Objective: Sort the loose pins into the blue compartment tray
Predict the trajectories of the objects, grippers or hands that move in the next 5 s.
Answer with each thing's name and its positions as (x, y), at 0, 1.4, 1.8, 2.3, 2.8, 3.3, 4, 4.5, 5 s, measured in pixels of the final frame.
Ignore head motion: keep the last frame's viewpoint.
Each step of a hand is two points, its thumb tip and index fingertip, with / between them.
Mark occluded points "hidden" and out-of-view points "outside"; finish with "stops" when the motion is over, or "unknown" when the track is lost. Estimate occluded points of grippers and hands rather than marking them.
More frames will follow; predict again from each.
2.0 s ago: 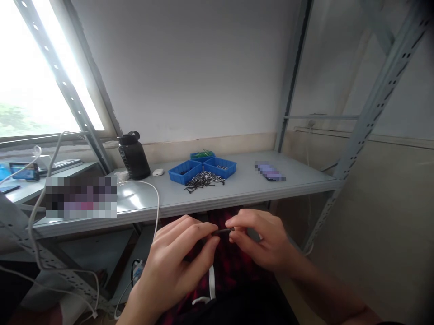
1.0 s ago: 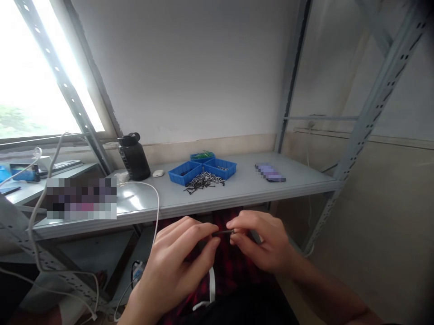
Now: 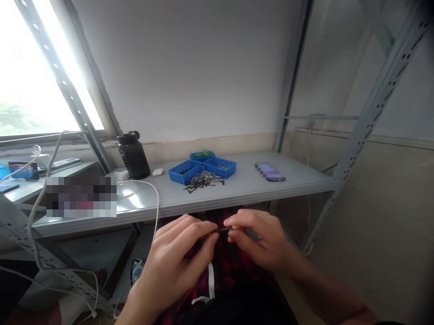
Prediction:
dark metal pin: (223, 229) (222, 227) (208, 211) (191, 179) hidden hidden hidden hidden hidden
left hand: (211, 238)/(219, 233) (209, 238)/(218, 234) (201, 217)/(207, 216) (191, 182)/(194, 186) (179, 164)/(178, 167) (182, 167)/(183, 168) (183, 173)/(186, 171) (194, 170)/(194, 176) (193, 173)/(193, 174)
right hand: (230, 234)/(222, 228) (228, 231)/(222, 226) (214, 225)/(207, 220) (192, 181)/(189, 177) (207, 175)/(205, 175) (203, 183)/(205, 183) (207, 182)/(206, 184) (201, 180)/(202, 185) (201, 183)/(200, 186)

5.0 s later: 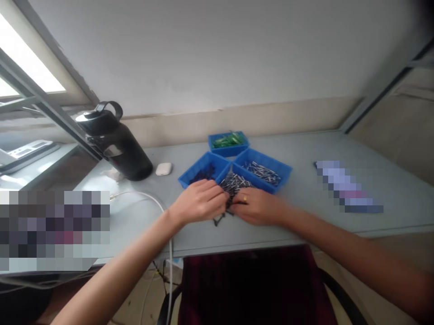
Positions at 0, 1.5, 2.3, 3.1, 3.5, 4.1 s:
dark metal pin: hidden hidden (252, 183) (264, 200) (253, 196) (255, 212)
left hand: (225, 203)/(225, 203) (236, 188)/(239, 189) (243, 187)/(247, 179) (262, 203)/(265, 203) (252, 200)/(254, 201) (253, 218)/(256, 220)
right hand: (236, 212)/(233, 213) (248, 205)/(240, 203) (256, 182)/(255, 182) (267, 203)/(261, 197) (255, 204)/(251, 197) (258, 219)/(253, 215)

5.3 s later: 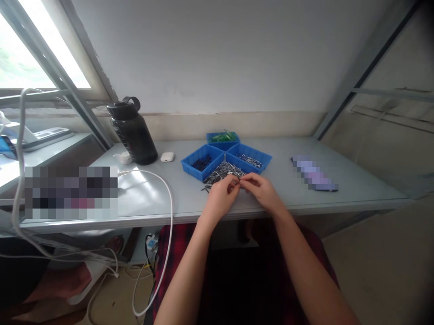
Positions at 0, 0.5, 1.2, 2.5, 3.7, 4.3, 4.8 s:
left hand: (239, 187)/(242, 186) (240, 187)/(243, 186) (239, 181)/(240, 181) (240, 183)/(243, 185) (237, 180)/(239, 185) (239, 180)/(239, 186) (235, 176)/(235, 184)
right hand: (241, 182)/(239, 182) (242, 181)/(239, 175) (242, 180)/(239, 184) (247, 176)/(243, 179) (245, 178)/(240, 177) stops

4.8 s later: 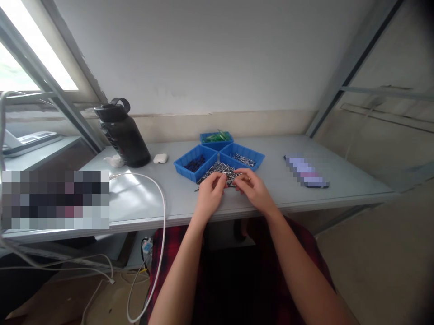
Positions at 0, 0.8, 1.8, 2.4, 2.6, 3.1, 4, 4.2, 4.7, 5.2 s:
left hand: (227, 176)/(227, 184) (222, 177)/(224, 178) (205, 188)/(188, 174) (183, 184)/(195, 174) (197, 171)/(200, 161) (214, 212)/(224, 178) (209, 220)/(212, 191) (166, 176)/(168, 166) (167, 169)/(171, 171) (196, 190)/(198, 194)
right hand: (236, 180)/(233, 174) (233, 182)/(230, 178) (265, 201)/(276, 193) (289, 175)/(270, 175) (284, 172)/(257, 164) (247, 199)/(253, 172) (296, 170)/(282, 163) (328, 171)/(317, 161) (299, 164)/(299, 166) (246, 175)/(242, 173)

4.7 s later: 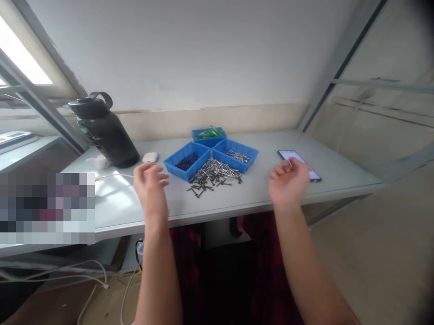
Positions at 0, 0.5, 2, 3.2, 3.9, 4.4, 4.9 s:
left hand: (153, 170)/(159, 171) (187, 190)/(190, 194) (221, 182)/(222, 186) (224, 184)/(227, 182) (227, 186)/(229, 184) (224, 183)/(225, 181) (222, 185)/(223, 184)
right hand: (292, 160)/(292, 162) (239, 172)/(235, 171) (231, 181)/(227, 181) (228, 186)/(224, 186) (232, 181)/(231, 184) stops

